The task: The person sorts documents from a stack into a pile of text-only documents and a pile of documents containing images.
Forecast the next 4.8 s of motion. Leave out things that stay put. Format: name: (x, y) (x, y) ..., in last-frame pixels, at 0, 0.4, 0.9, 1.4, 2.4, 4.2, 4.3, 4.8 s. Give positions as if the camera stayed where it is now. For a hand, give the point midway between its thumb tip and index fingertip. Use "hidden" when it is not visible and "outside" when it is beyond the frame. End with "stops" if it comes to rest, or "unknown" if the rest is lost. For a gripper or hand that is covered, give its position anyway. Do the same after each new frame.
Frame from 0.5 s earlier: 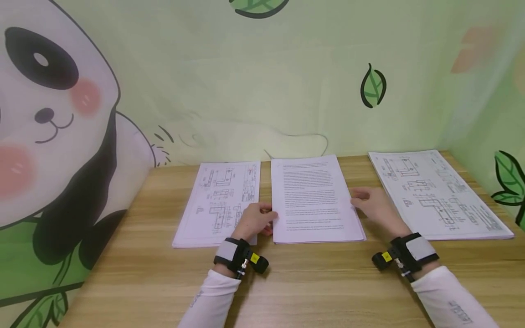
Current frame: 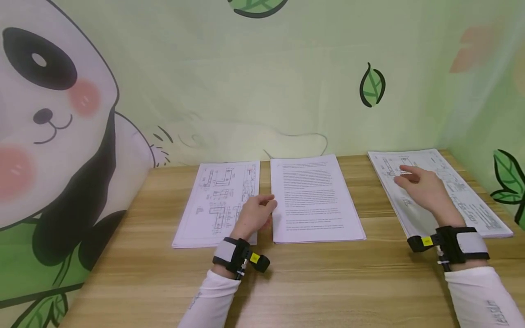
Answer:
technical drawing sheet: (427, 189) (427, 189) (427, 189) (425, 190) (414, 190) (386, 171) (376, 164) (328, 164)
left hand: (272, 196) (285, 189) (322, 195) (357, 208) (388, 215) (347, 198) (337, 195) (286, 188)
right hand: (383, 170) (425, 171) (449, 185) (446, 189) (425, 193) (401, 166) (389, 164) (343, 167)

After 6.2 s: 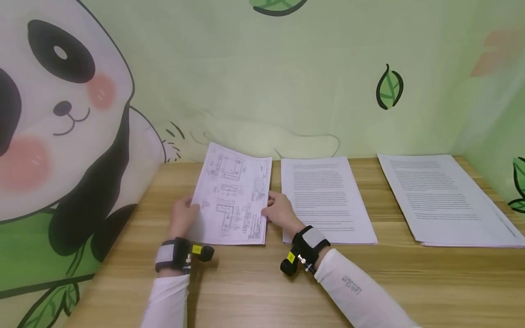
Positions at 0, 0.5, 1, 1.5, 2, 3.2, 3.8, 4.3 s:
text-only printed sheet: (436, 195) (436, 195) (436, 195) (436, 195) (436, 195) (430, 196) (414, 195) (400, 175)
left hand: (198, 198) (199, 201) (201, 196) (224, 185) (252, 184) (379, 213) (385, 210) (357, 197)
right hand: (261, 199) (256, 203) (262, 204) (316, 186) (385, 178) (456, 198) (442, 193) (414, 177)

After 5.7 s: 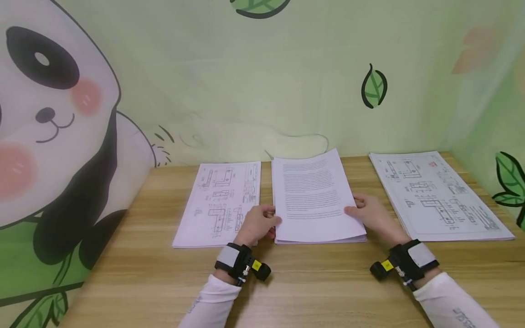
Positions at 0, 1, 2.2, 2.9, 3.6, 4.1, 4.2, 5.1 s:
technical drawing sheet with red stamp: (427, 191) (427, 191) (427, 191) (432, 189) (422, 190) (408, 192) (405, 189) (333, 168)
left hand: (274, 209) (276, 198) (359, 211) (377, 217) (382, 216) (374, 209) (368, 208) (292, 191)
right hand: (338, 198) (414, 178) (449, 192) (447, 190) (445, 189) (430, 188) (425, 187) (353, 169)

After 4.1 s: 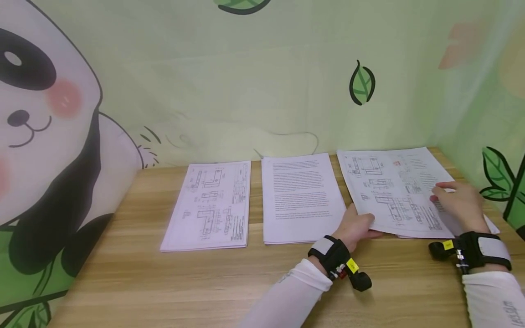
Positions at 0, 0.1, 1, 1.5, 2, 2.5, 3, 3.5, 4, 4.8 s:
technical drawing sheet with red stamp: (391, 191) (390, 189) (322, 167) (262, 174) (221, 188) (212, 204) stops
left hand: (364, 207) (358, 206) (281, 190) (223, 189) (184, 200) (178, 210) (179, 209) (181, 197) (214, 184) (293, 186)
right hand: (419, 185) (414, 184) (341, 168) (287, 176) (248, 192) (239, 200) (239, 199) (268, 187) (335, 169) (426, 175)

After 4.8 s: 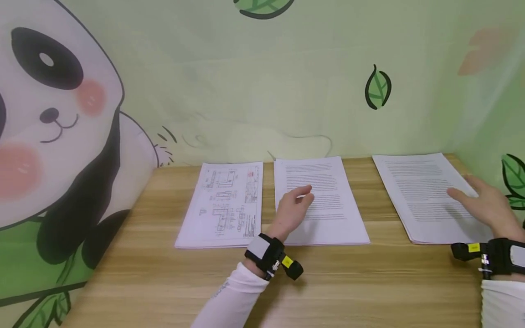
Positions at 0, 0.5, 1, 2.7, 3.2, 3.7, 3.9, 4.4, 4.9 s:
text-only printed sheet: (429, 193) (429, 193) (426, 193) (414, 195) (400, 176) (348, 170) (324, 171) (280, 175) (297, 185)
left hand: (307, 188) (359, 206) (388, 216) (375, 213) (351, 200) (300, 194) (278, 187) (244, 187) (259, 193)
right hand: (441, 180) (449, 190) (448, 193) (433, 188) unknown

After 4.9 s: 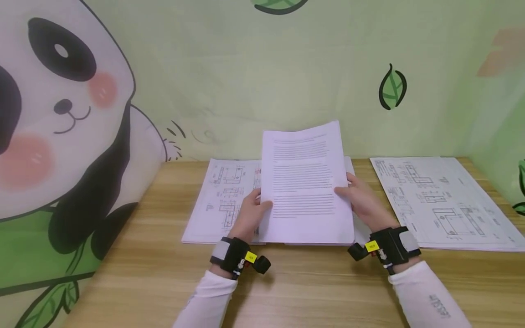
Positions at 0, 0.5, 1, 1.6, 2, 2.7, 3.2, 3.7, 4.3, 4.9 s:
text-only printed sheet: (305, 185) (320, 194) (324, 198) stops
technical drawing sheet: (435, 199) (435, 199) (435, 199) (435, 199) (435, 199) (428, 196) (421, 196) (411, 187) (353, 167) (294, 172)
left hand: (266, 192) (279, 199) (285, 201) (288, 190) (322, 192) (378, 211) (387, 213) (368, 205) (310, 195) (253, 183)
right hand: (326, 178) (342, 185) (347, 186) (386, 178) (438, 190) (447, 190) (446, 190) unknown

